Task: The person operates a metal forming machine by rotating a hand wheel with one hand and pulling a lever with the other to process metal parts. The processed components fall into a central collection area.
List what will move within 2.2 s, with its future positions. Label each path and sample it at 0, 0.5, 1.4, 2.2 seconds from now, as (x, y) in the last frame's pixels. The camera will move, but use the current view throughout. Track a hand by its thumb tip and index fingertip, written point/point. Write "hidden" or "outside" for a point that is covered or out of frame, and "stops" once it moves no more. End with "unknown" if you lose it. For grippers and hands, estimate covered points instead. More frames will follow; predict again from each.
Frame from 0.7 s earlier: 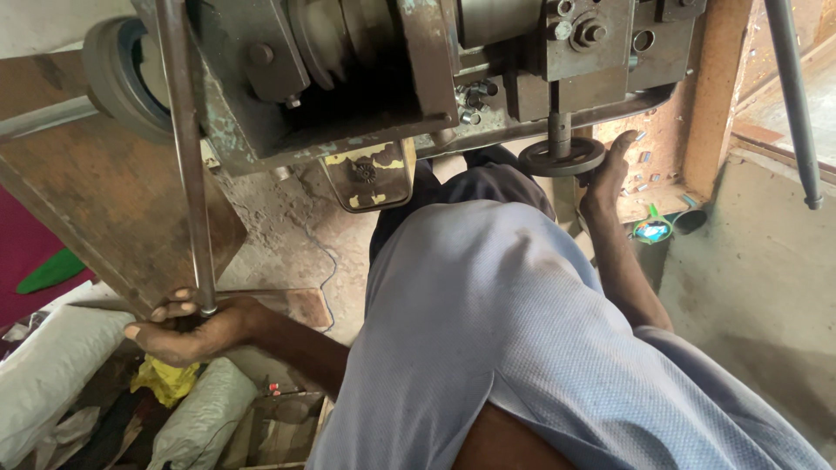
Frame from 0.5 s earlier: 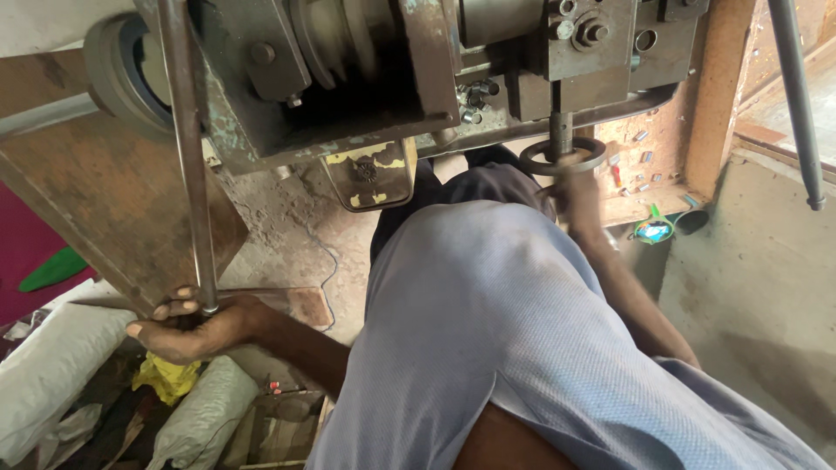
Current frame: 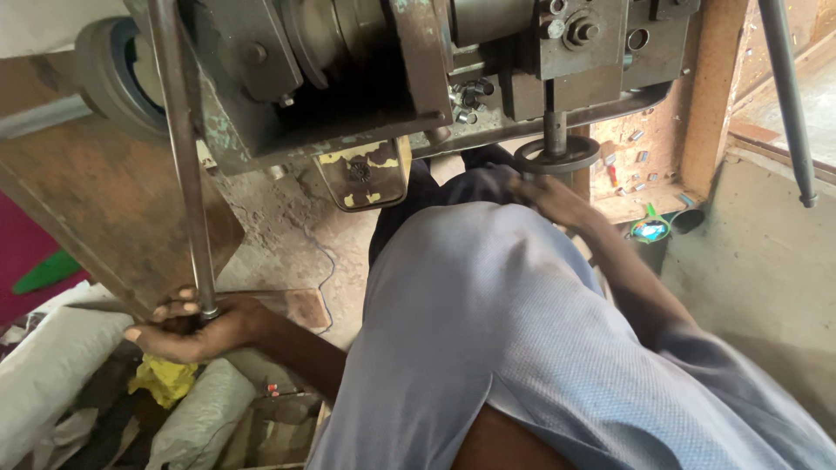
right hand: (518, 186)/(521, 198) (552, 183)/(556, 155) (631, 138)/(577, 149) (579, 177)/(569, 184)

